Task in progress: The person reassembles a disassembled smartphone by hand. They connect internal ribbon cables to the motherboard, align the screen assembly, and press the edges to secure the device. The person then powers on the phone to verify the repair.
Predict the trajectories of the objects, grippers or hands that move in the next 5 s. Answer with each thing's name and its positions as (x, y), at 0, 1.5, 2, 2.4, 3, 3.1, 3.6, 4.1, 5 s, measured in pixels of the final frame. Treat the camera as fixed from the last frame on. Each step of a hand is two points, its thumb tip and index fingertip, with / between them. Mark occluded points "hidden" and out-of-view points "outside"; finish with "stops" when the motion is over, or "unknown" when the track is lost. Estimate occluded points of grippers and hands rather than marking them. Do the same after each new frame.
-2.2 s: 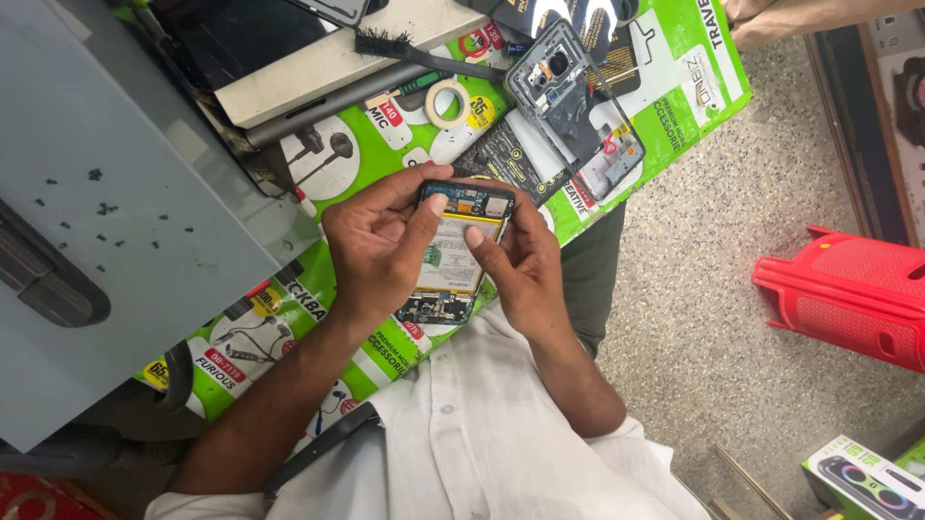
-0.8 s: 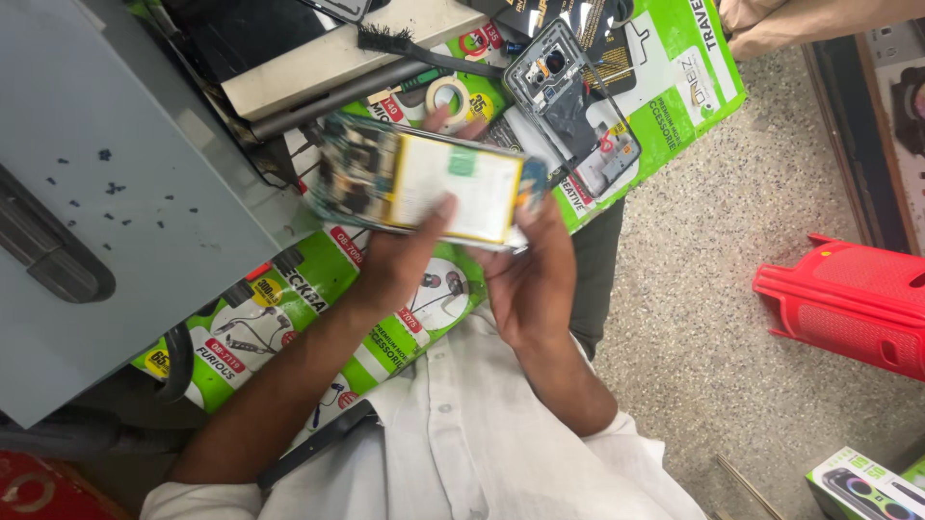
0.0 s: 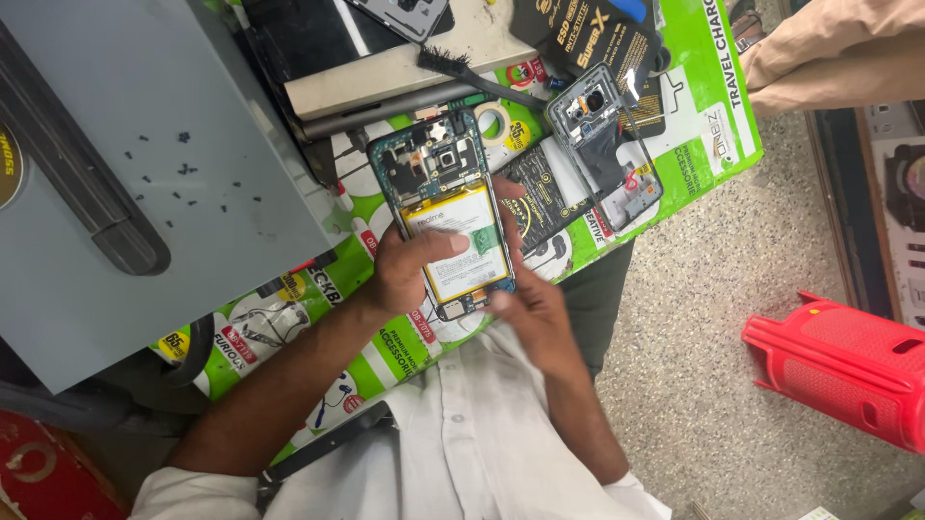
Realme smartphone with open back: (442, 214) (480, 224) (485, 235) (482, 219) (462, 253) (450, 248) (439, 253) stops
left hand: (456, 247)/(513, 188) (456, 185)/(515, 200) (444, 180)/(516, 190) (424, 166)/(523, 180) (473, 158)/(464, 140) (469, 153)/(459, 152) (486, 175)/(469, 176) stops
right hand: (505, 286)/(486, 262) (516, 206)/(539, 186) (518, 210)/(543, 203) (532, 200)/(543, 153) (478, 330)/(471, 258) (491, 312)/(471, 260) (481, 253)/(473, 249) stops

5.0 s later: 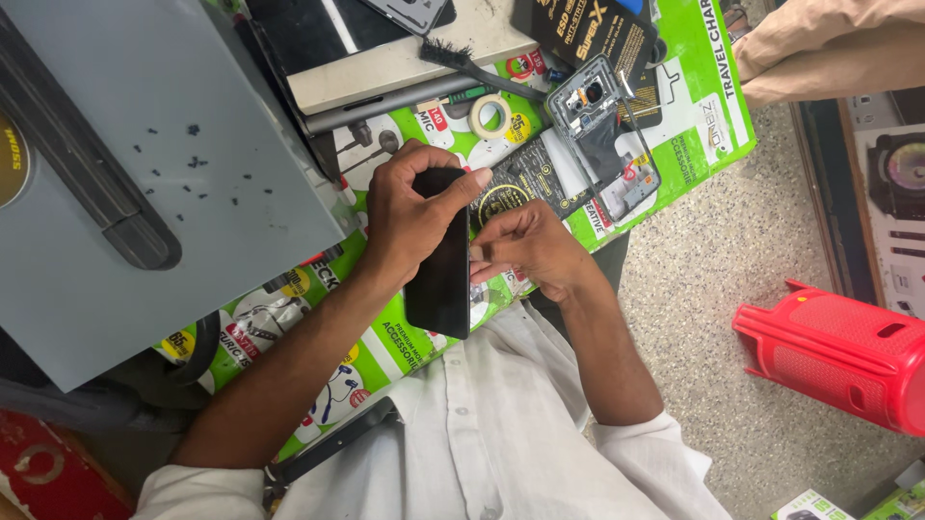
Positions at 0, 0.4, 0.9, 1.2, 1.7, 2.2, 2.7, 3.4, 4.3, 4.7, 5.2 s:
smartphone in black case: (332, 441) (332, 441) (332, 441) (332, 441) (332, 441) (332, 441) (332, 441) (332, 441) (316, 490) (324, 516) (404, 495)
left hand: (486, 180)/(462, 177) (487, 177)/(463, 175) (486, 177)/(464, 175) (486, 174)/(462, 171) (484, 172)/(460, 172) (485, 175)/(460, 173) (488, 177)/(461, 175) (487, 176)/(459, 177) (431, 147)/(454, 168) (423, 149)/(449, 168) (427, 158)/(447, 169)
right hand: (483, 253)/(475, 251) (483, 251)/(475, 249) (484, 250)/(475, 248) (484, 249)/(476, 248) (483, 247)/(477, 245) (485, 248)/(477, 246) (485, 249)/(479, 249) (487, 249)/(479, 249) (382, 482)/(352, 448) (395, 473)/(386, 438) (480, 447)/(486, 424)

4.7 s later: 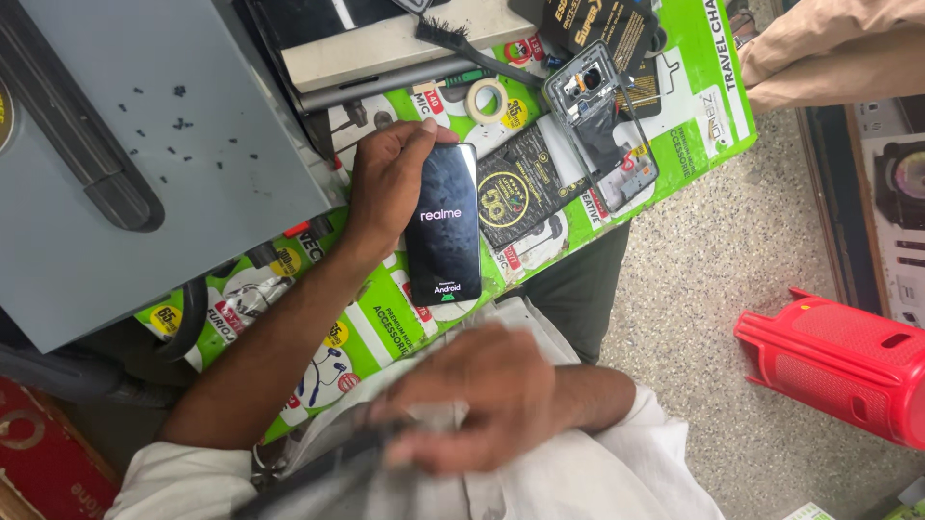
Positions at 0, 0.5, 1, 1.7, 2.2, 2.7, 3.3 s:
Realme smartphone with open back: (442, 225) (441, 226) (448, 188) (446, 198) (447, 210) (461, 192) (447, 222)
smartphone in black case: (325, 474) (410, 453) (437, 286) (448, 328) (445, 349) (410, 272) (279, 315)
left hand: (430, 125)/(455, 146) (434, 134)/(453, 147) (438, 131)/(454, 142) (443, 134)/(457, 145) (443, 133)/(457, 143) (442, 133)/(456, 144) (445, 140)/(457, 140)
right hand: (396, 435)/(389, 401) (483, 407)/(490, 386) (514, 234)/(518, 213) (483, 223)/(467, 214) (521, 263)/(415, 238) (419, 295)/(399, 191) (340, 244)/(277, 288)

